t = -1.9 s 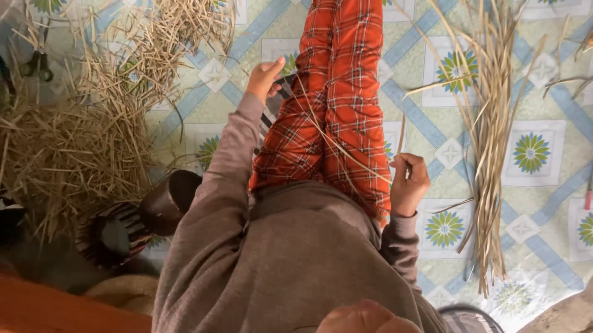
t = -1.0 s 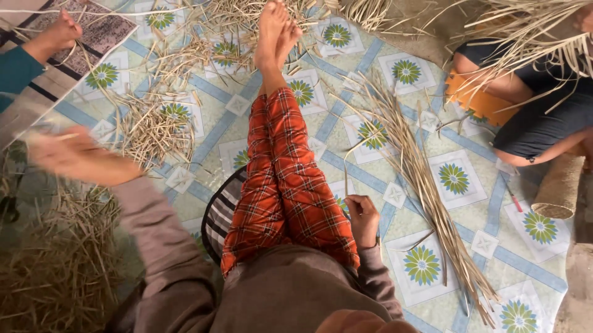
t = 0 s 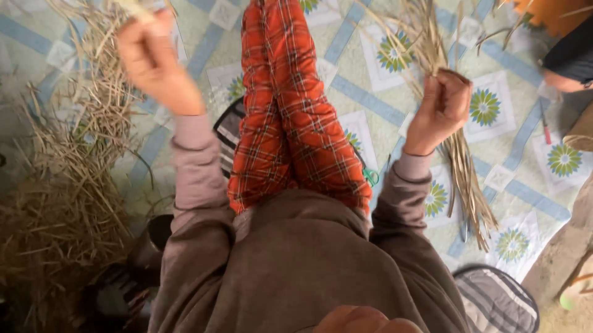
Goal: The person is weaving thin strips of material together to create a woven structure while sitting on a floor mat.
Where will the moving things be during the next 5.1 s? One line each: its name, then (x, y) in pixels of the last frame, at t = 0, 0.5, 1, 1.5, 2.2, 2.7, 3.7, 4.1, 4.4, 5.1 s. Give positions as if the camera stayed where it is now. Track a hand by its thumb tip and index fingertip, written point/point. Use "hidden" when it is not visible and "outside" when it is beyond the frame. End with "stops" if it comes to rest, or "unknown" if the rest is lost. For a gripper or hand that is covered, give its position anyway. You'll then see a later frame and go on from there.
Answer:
woven bunch of dried leaf strips: (134, 9) (341, 112) (343, 117) (343, 119) (339, 112) (315, 110) (300, 87) (300, 85) (302, 85) (294, 83)
single dried leaf strip: hidden hidden hidden hidden hidden hidden (425, 61) (408, 65) (409, 68) (384, 47)
left hand: (155, 20)/(150, 19) (333, 130)/(334, 129) (342, 128)/(342, 125) (340, 127)/(340, 125) (335, 123)/(339, 122) (320, 117)/(324, 114) (303, 88)/(304, 79) (303, 87)/(305, 82) (305, 87)/(308, 81) (298, 87)/(300, 85)
right hand: (431, 74)/(434, 77) (342, 128)/(342, 127) (342, 130)/(345, 122) (338, 132)/(342, 122) (265, 157)/(264, 156) (344, 243)/(355, 236) (428, 140)/(446, 130) (418, 134)/(425, 135) (423, 122)/(422, 120) (416, 114)/(419, 102)

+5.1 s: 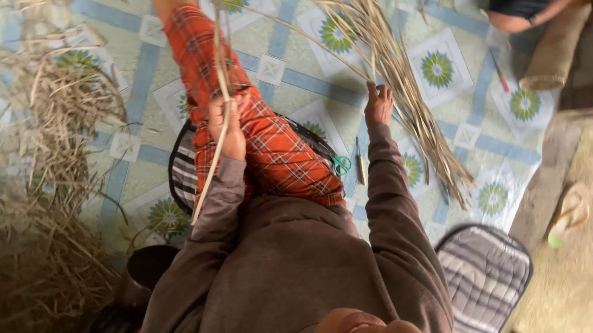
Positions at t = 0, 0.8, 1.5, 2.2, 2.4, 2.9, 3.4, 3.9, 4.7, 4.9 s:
woven bunch of dried leaf strips: (227, 98) (234, 97) (256, 102) (254, 106) (250, 106) (248, 99) (248, 99) (267, 112) (282, 131) (270, 138)
single dried leaf strip: (310, 39) (470, 32) (239, 97) (179, 105) (205, 98) (293, 99) hidden hidden hidden hidden
left hand: (231, 101)/(234, 97) (240, 105)/(238, 98) (254, 107)/(253, 100) (254, 110)/(253, 104) (252, 110)/(250, 101) (248, 104)/(248, 101) (248, 102)/(248, 95) (276, 120)/(278, 122) (277, 140)/(281, 140) (264, 147)/(267, 143)
right hand: (370, 93)/(369, 81) (474, 35)/(467, 39) (286, 88)/(285, 85) (260, 110)/(260, 107) (290, 104)/(290, 103) (396, 100)/(398, 100) (380, 111)/(380, 105) (275, 101)/(261, 107) (315, 24)/(312, 32) (346, 9)/(342, 14)

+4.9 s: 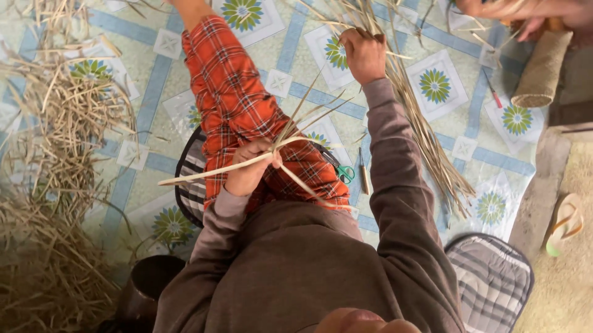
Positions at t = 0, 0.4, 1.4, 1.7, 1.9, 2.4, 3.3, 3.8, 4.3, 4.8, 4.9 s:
woven bunch of dried leaf strips: (275, 149) (207, 133) (275, 127) (270, 126) (270, 124) (269, 115) (230, 127) (283, 129) (289, 134) stops
left hand: (271, 156)/(273, 152) (193, 152)/(193, 148) (277, 133)/(275, 125) (273, 130)/(271, 124) (271, 129)/(270, 125) (269, 116)/(268, 121) (233, 135)/(235, 134) (283, 135)/(283, 133) (286, 140)/(289, 139) stops
right hand: (347, 37)/(343, 42) (394, 47)/(389, 52) (282, 120)/(281, 125) (277, 123)/(276, 124) (276, 123)/(273, 120) (287, 113)/(282, 107) (378, 126)/(378, 128) (304, 134)/(304, 121) (300, 111)/(297, 118) (298, 129)/(303, 131) (297, 129)/(303, 131)

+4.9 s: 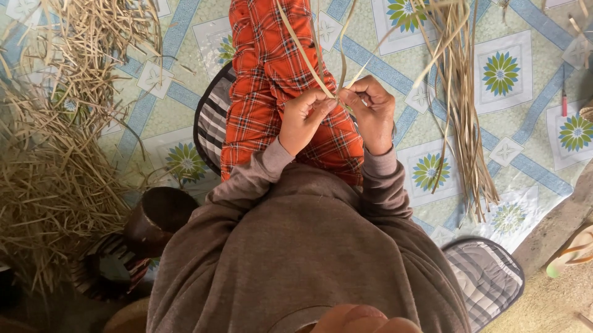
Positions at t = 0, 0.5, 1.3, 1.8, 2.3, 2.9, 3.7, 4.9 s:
woven bunch of dried leaf strips: (334, 96) (331, 93) (332, 96) (330, 96) (326, 86) (323, 89) (327, 90) (301, 107)
left hand: (332, 102)/(334, 104) (323, 96)/(329, 101) (328, 102)/(331, 102) (327, 103)/(328, 102) (322, 98)/(320, 90) (319, 88)/(323, 90) (323, 91)/(327, 94) (300, 109)/(304, 113)
right hand: (343, 91)/(349, 96) (337, 100)/(334, 95) (339, 98)/(337, 94) (335, 98)/(336, 97) (293, 135)/(295, 130) (326, 100)/(321, 102) (330, 96)/(332, 92) (417, 125)/(418, 128)

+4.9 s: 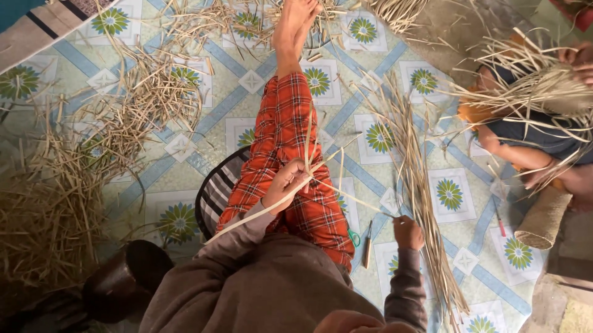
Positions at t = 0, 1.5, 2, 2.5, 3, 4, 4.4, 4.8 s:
woven bunch of dried leaf strips: (309, 173) (280, 187) (318, 175) (331, 182) (337, 213) (330, 190) (342, 175) (343, 180)
left hand: (308, 174)/(310, 178) (289, 187)/(291, 184) (312, 180)/(315, 172) (333, 196)/(334, 197) (333, 217)/(335, 217) (330, 197)/(329, 195) (336, 177)/(340, 179) (337, 185)/(339, 185)
right hand: (396, 216)/(397, 220) (379, 162)/(377, 166) (401, 180)/(400, 183) (333, 176)/(335, 176) (406, 97)/(403, 96) unknown

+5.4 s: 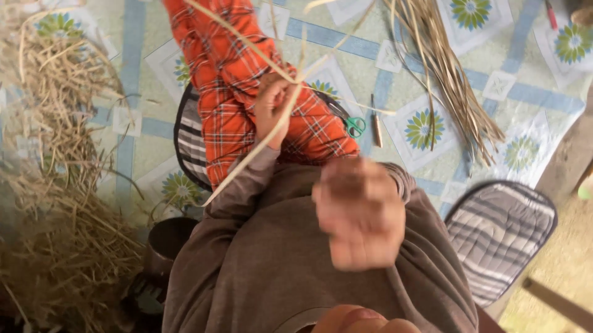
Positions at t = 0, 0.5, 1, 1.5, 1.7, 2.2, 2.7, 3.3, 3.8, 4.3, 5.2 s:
woven bunch of dried leaf strips: (297, 82) (260, 59) (244, 75) (259, 68) (261, 67) (262, 67) (260, 68) (264, 66) (260, 66) (257, 61) (262, 66)
single dried leaf strip: hidden hidden hidden hidden hidden hidden outside outside outside outside (240, 28)
left hand: (300, 88)/(300, 83) (262, 70)/(269, 70) (246, 78)/(243, 73) (261, 76)/(261, 65) (262, 74)/(262, 64) (263, 74)/(267, 67) (261, 71)/(261, 64) (265, 69)/(266, 64) (262, 68)/(263, 63) (261, 66)/(258, 58) (262, 71)/(267, 73)
right hand: (329, 228)/(326, 221) (365, 155)/(370, 157) (420, 77)/(422, 74) (396, 58)/(410, 41) (396, 54)/(397, 50) (425, 44)/(426, 50) (455, 38)/(457, 38) (466, 35)/(463, 26) (403, 42)/(407, 40) (392, 25)/(390, 25) (269, 70)/(269, 70)

